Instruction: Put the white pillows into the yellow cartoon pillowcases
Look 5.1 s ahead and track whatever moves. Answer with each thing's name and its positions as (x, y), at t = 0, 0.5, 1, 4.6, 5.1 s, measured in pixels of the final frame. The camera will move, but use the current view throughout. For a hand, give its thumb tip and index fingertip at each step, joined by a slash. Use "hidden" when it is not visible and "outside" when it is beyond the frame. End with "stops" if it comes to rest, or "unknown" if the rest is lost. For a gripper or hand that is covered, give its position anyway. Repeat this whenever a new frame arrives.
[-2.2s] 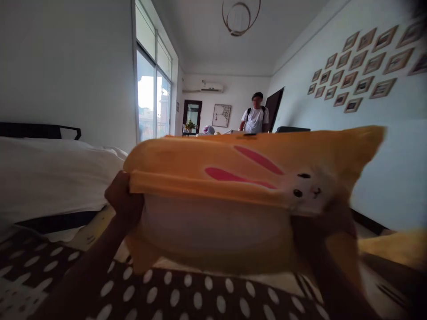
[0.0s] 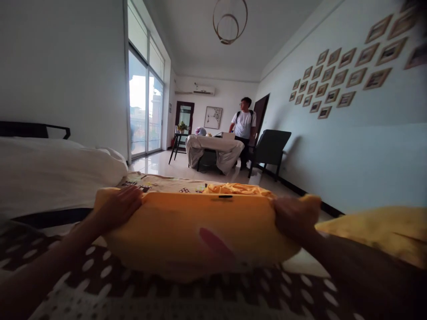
yellow rabbit pillowcase: (207, 233) (228, 215) (280, 190) (190, 242) (198, 238)
left hand: (142, 198)/(141, 202) (130, 141)/(127, 149) (181, 148)/(185, 145) (167, 204)/(171, 198) unknown

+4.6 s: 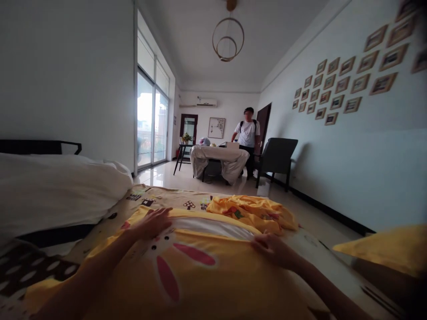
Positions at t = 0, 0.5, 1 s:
white pillow: (210, 228) (209, 233) (208, 237)
yellow rabbit pillowcase: (193, 267) (203, 261) (202, 221)
right hand: (248, 241)/(256, 249) (250, 215)/(252, 222) (264, 241)/(258, 241)

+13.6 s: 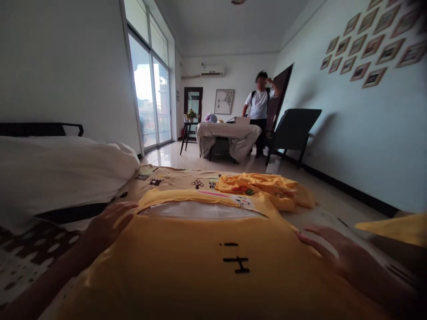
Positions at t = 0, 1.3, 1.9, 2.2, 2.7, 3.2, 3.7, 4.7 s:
yellow rabbit pillowcase: hidden (210, 291) (232, 204) (216, 211) (213, 198) (206, 267) (202, 240) (208, 242)

